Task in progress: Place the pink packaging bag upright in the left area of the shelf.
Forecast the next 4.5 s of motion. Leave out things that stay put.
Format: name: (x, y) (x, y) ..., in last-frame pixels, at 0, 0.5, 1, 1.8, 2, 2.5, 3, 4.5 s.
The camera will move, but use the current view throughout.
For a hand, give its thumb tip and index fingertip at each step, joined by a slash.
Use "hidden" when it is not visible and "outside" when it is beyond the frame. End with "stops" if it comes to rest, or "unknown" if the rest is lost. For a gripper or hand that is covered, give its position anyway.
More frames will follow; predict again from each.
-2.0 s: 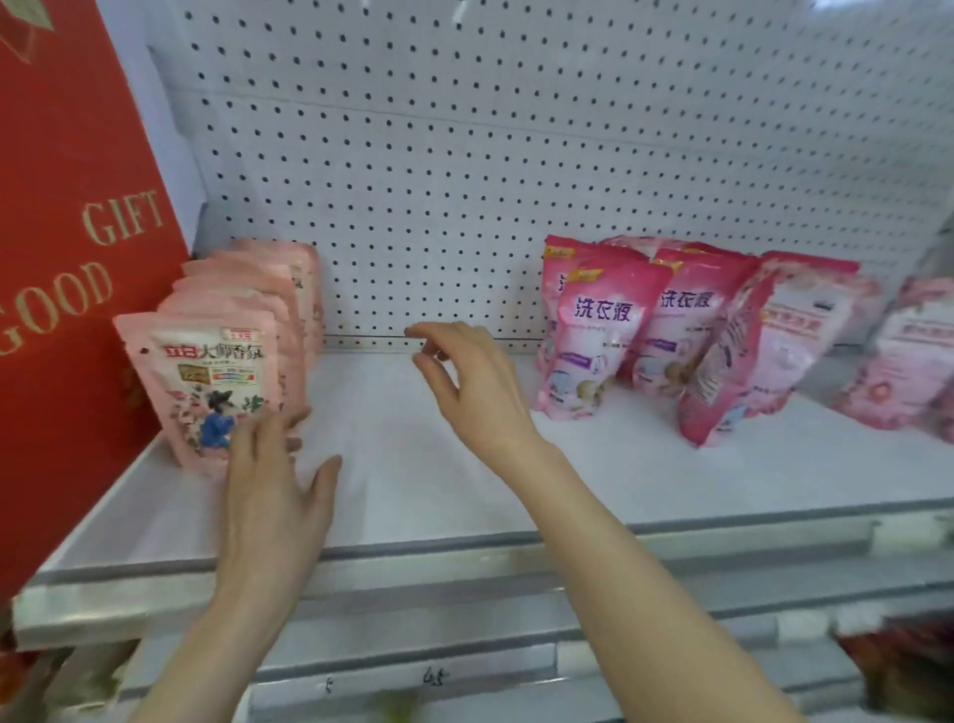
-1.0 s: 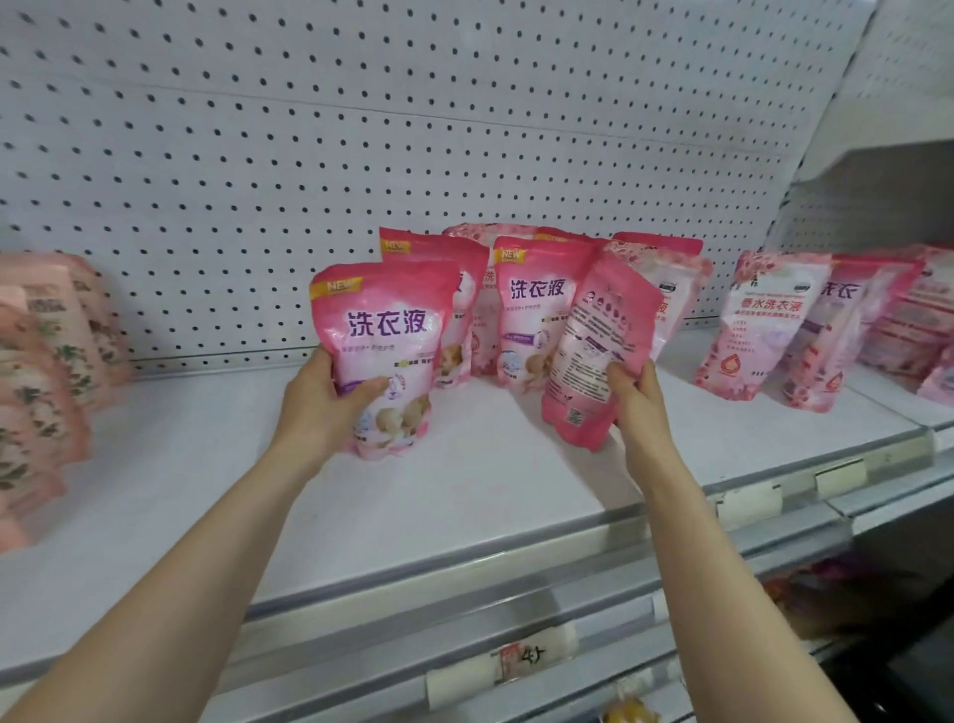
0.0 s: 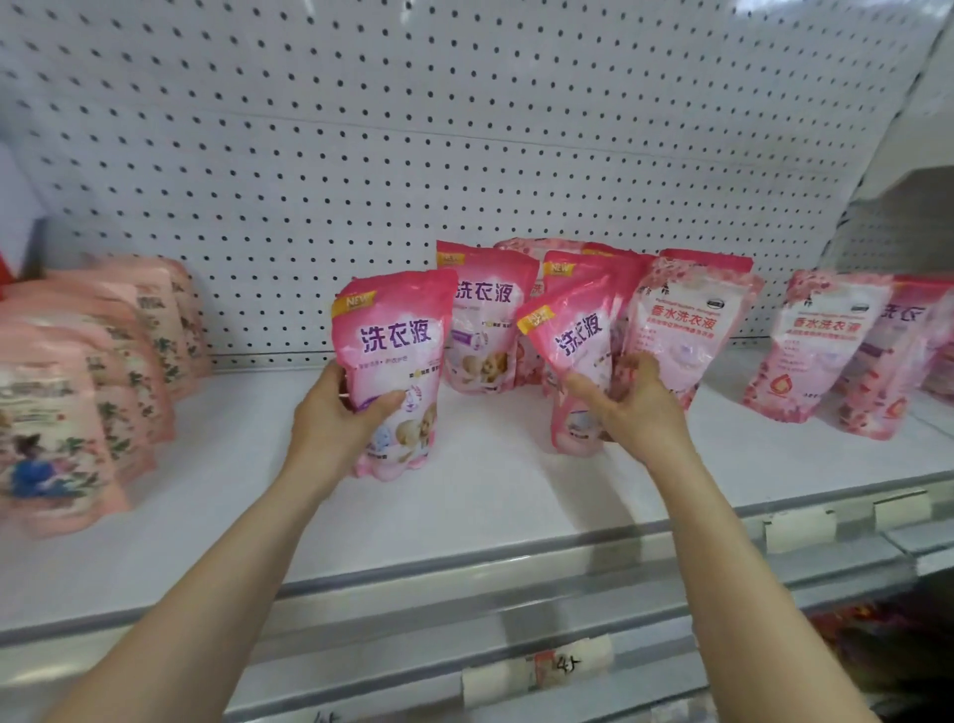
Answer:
hot pink detergent pouch: (395, 370) (348, 376) (236, 400) (262, 389) (274, 388) (285, 326) (288, 328) (290, 271)
hot pink detergent pouch: (577, 362) (576, 372) (363, 331) (285, 279) (273, 240) stops
hot pink detergent pouch: (484, 316) (484, 316) (484, 316) (484, 316) (484, 316) (484, 316) (484, 316) (469, 352)
hot pink detergent pouch: (578, 271) (578, 271) (578, 271) (578, 271) (578, 271) (578, 271) (578, 271) (583, 335)
left hand: (402, 394)/(372, 367) (345, 393)/(336, 365) (231, 422)/(216, 390) (244, 410)/(232, 378) (255, 405)/(243, 374) (278, 396)/(271, 354) (279, 402)/(278, 369) (473, 354)/(463, 347)
right hand: (573, 373)/(617, 364) (574, 379)/(572, 359) (351, 323)/(353, 310) (308, 230)/(312, 223) (256, 231)/(257, 247) (267, 242)/(266, 250) (287, 253)/(285, 240) (586, 292)/(596, 280)

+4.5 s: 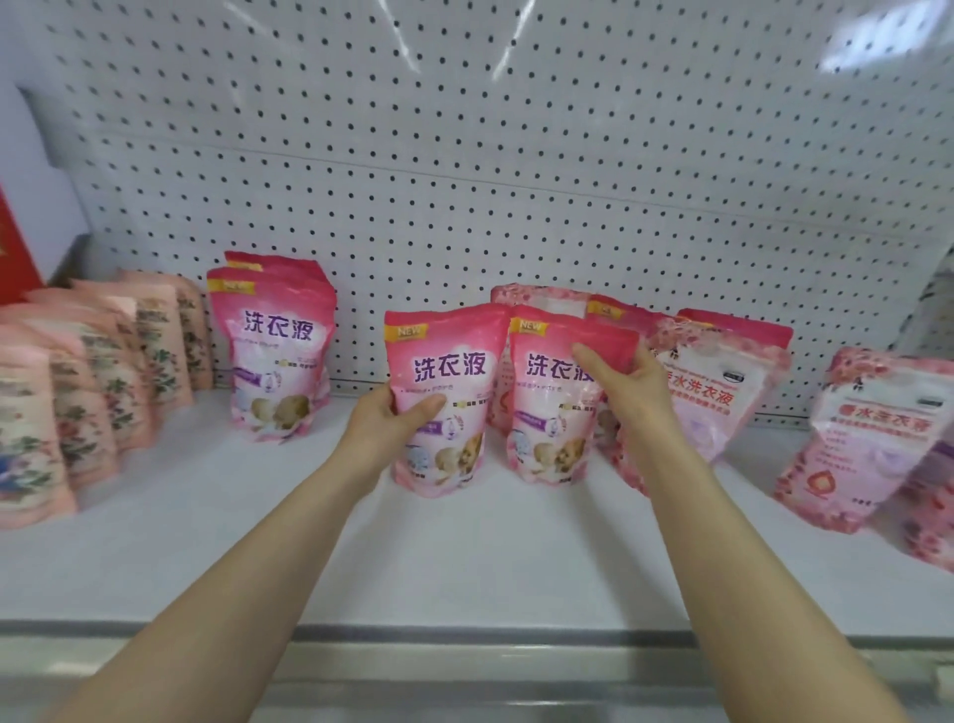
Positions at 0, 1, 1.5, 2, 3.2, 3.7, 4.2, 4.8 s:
hot pink detergent pouch: (443, 398) (137, 452) (174, 446) (228, 424) (233, 415) stops
hot pink detergent pouch: (559, 395) (262, 376) (258, 315) (256, 307) stops
hot pink detergent pouch: (619, 316) (619, 316) (619, 316) (619, 316) (619, 316) (638, 369) (641, 406) (566, 417)
hot pink detergent pouch: (738, 326) (738, 326) (738, 326) (738, 326) (738, 326) (738, 326) (738, 326) (678, 394)
pale pink floral detergent pouch: (704, 400) (704, 400) (704, 400) (704, 400) (704, 400) (778, 444) (805, 446) (805, 446)
left hand: (442, 401)/(437, 391) (117, 449)/(116, 436) (145, 442)/(154, 434) (215, 447)/(188, 392) (497, 462)/(501, 413) (621, 400)/(582, 362) (623, 435)/(599, 402) (553, 449)/(529, 410)
right hand: (570, 348)/(588, 336) (284, 325)/(283, 334) (280, 323)/(297, 301) (217, 329)/(223, 345) (718, 427)/(770, 417) (828, 454)/(841, 471) (883, 428)/outside (706, 321)/(687, 321)

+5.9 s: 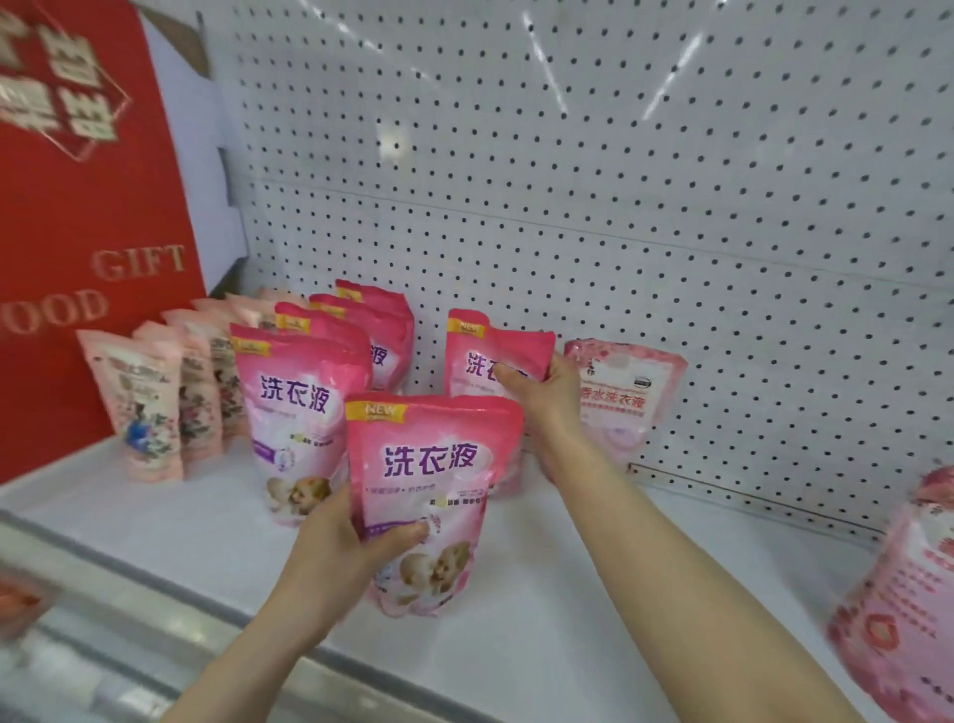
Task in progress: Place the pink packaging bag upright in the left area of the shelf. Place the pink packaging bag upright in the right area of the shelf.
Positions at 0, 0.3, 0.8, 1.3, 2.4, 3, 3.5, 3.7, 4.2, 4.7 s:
hot pink detergent pouch: (301, 425) (301, 425) (301, 425) (307, 427) (316, 445) stops
hot pink detergent pouch: (428, 499) (440, 492) (469, 468) (467, 400) stops
hot pink detergent pouch: (495, 380) (490, 365) (493, 329) stops
left hand: (427, 536)/(415, 489) (431, 527)/(421, 487) (466, 502)/(448, 457) (367, 369)/(355, 349) (582, 516)/(585, 497) outside outside outside outside outside
right hand: (491, 370)/(506, 350) (496, 343)/(511, 319) (454, 399)/(461, 399) (463, 330)/(461, 322) (726, 618)/(739, 582) outside outside outside outside outside

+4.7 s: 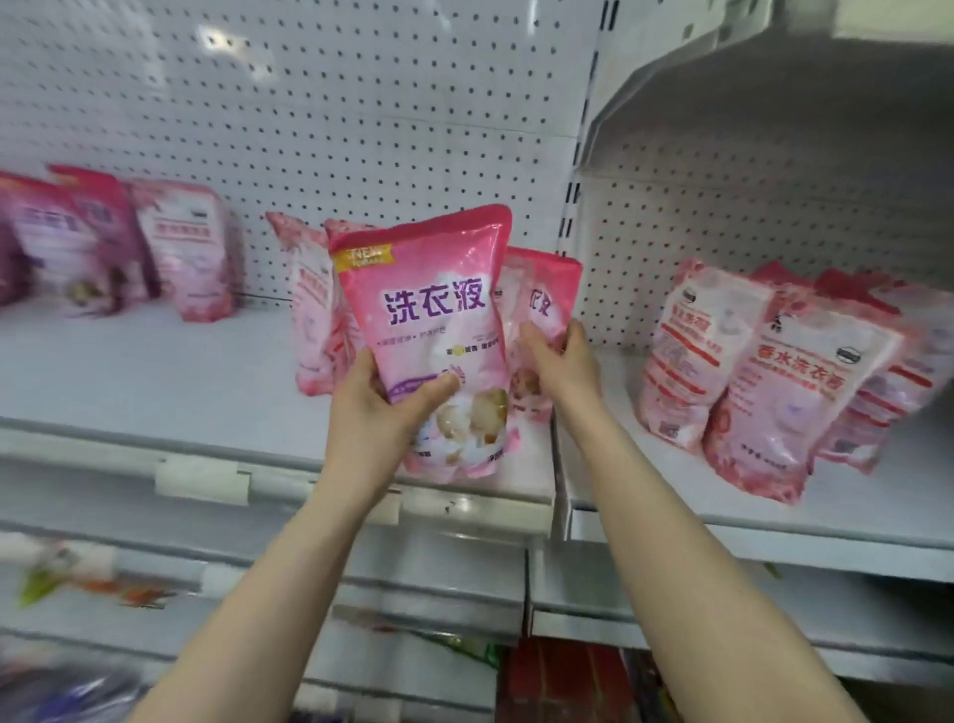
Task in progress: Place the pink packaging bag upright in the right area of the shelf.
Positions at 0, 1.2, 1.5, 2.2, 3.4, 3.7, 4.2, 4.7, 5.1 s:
hot pink detergent pouch: (432, 346) (75, 428) outside outside outside outside outside outside outside
hot pink detergent pouch: (534, 328) (304, 414) (129, 381) (46, 255) (29, 259) outside outside outside outside
left hand: (457, 384)/(427, 345) (46, 453)/(62, 429) outside outside outside outside outside outside outside
right hand: (523, 320)/(549, 315) (284, 390)/(299, 380) (87, 355)/(99, 344) outside/(25, 219) outside outside outside outside outside

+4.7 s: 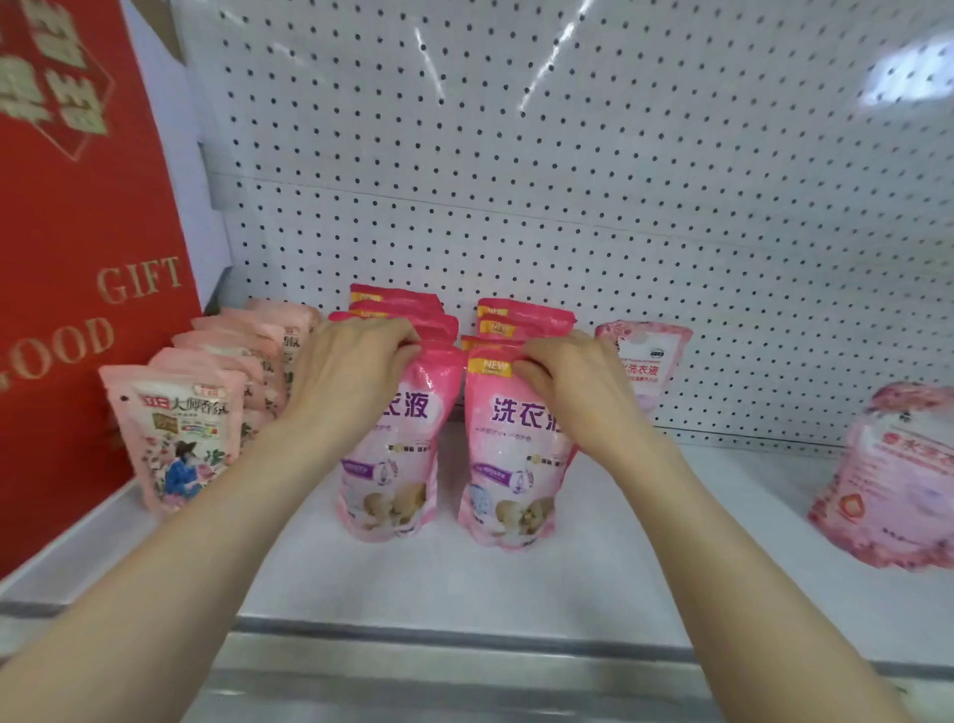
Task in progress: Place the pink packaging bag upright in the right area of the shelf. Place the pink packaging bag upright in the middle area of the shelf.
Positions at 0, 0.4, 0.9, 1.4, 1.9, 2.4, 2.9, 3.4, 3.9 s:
hot pink detergent pouch: (499, 344) (519, 345) (523, 365) stops
left hand: (418, 341)/(413, 346) (419, 338)/(416, 346) (423, 350)/(428, 333) (633, 491)/(640, 473) outside outside outside outside outside
right hand: (512, 355)/(522, 377) (557, 353)/(555, 347) (586, 348)/(576, 346) (820, 559)/(797, 542) outside outside outside outside outside

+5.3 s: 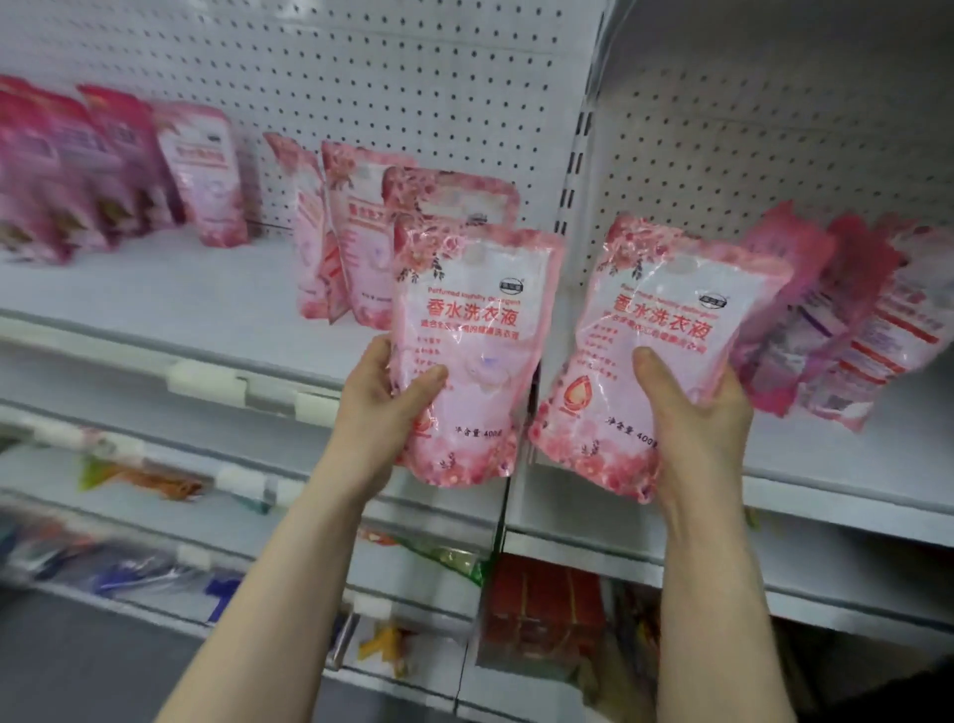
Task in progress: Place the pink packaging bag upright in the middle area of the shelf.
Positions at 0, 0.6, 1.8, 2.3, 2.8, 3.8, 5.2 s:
pale pink floral detergent pouch: (465, 352) (31, 339) outside (71, 179) (105, 190) (121, 177) (112, 174)
pale pink floral detergent pouch: (653, 358) (304, 330) (232, 177) (223, 143) stops
pale pink floral detergent pouch: (309, 231) (309, 231) (309, 231) (309, 231) (309, 231) (309, 231) (232, 227)
left hand: (441, 372)/(427, 343) (7, 356)/outside outside (84, 216)/(71, 177) (128, 245)/(89, 168) (144, 248)/(143, 201) (233, 248)/(240, 214)
right hand: (641, 354)/(671, 328) (228, 321)/(251, 288) (146, 135)/(175, 126) (82, 120)/(93, 118) (190, 108)/(202, 102) (142, 119)/(149, 123) (348, 256)/(403, 257)

